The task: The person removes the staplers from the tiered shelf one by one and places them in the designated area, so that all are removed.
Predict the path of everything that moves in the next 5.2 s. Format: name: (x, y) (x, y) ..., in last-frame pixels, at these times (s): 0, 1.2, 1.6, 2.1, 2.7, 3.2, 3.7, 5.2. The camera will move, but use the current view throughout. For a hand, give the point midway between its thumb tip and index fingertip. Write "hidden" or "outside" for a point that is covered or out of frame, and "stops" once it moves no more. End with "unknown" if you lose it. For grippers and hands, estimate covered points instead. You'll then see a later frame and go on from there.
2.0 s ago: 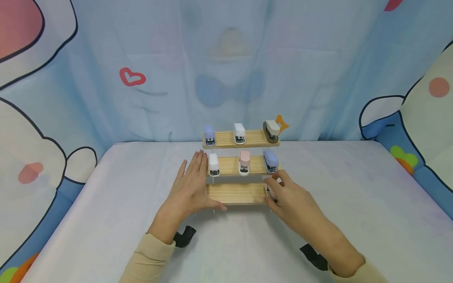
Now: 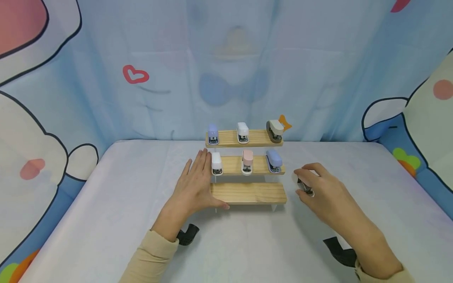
pink mini stapler: (303, 185) (312, 171) (308, 168) (308, 171) (308, 173) stops
right hand: (306, 182) (315, 168) (313, 165) (314, 168) (315, 174) (314, 173) (315, 162) (280, 164)

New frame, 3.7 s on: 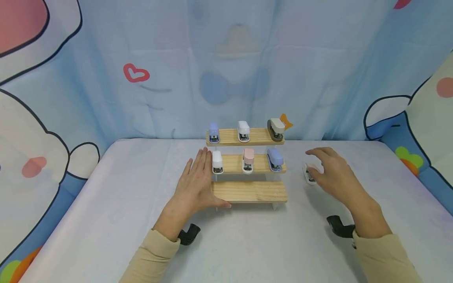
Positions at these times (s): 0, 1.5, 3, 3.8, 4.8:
blue mini stapler: (275, 159) (276, 162) (285, 162) (311, 156) (334, 159)
right hand: (317, 161) (281, 163) (291, 160) (315, 154) (337, 159)

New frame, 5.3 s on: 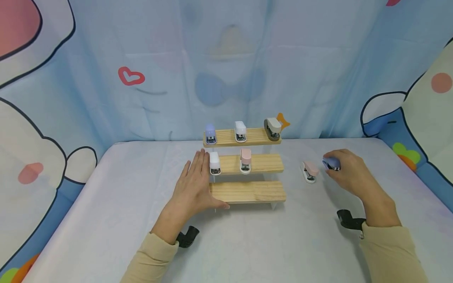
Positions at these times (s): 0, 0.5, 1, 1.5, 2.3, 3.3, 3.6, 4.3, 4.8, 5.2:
right hand: (335, 163) (334, 168) (336, 170) (336, 169) (332, 154) (300, 154) (289, 156) (255, 161) stops

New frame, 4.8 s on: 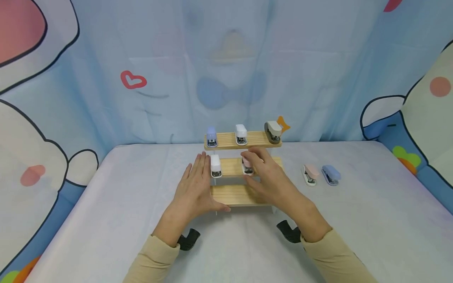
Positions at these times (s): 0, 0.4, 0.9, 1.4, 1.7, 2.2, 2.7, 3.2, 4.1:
pink mini stapler: (247, 165) (248, 165) (249, 165) (251, 164) (254, 163) (257, 163) (262, 164) (277, 161) (308, 156)
right hand: (255, 165) (256, 166) (257, 164) (260, 163) (262, 161) (265, 161) (269, 160) (283, 159) (312, 153)

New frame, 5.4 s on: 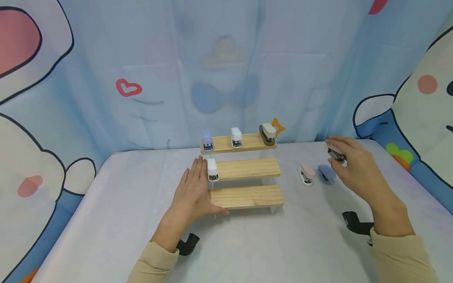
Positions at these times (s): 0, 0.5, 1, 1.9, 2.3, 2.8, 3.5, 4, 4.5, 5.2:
pink mini stapler: (335, 154) (345, 157) (350, 161) (345, 171) stops
right hand: (338, 151) (346, 154) (350, 158) (349, 169) (352, 168) (350, 165) (325, 155) (302, 156) (274, 163) (246, 165)

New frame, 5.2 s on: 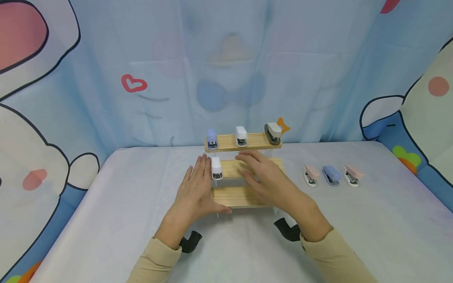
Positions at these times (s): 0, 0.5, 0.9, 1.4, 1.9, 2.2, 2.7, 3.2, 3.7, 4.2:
white mini stapler: (217, 168) (217, 168) (219, 168) (230, 170) (237, 170) (240, 170) (248, 168) (259, 168) (271, 168) (287, 170)
right hand: (250, 164) (233, 166) (229, 171) (239, 170) (246, 169) (248, 170) (255, 168) (266, 167) (278, 168) (292, 169)

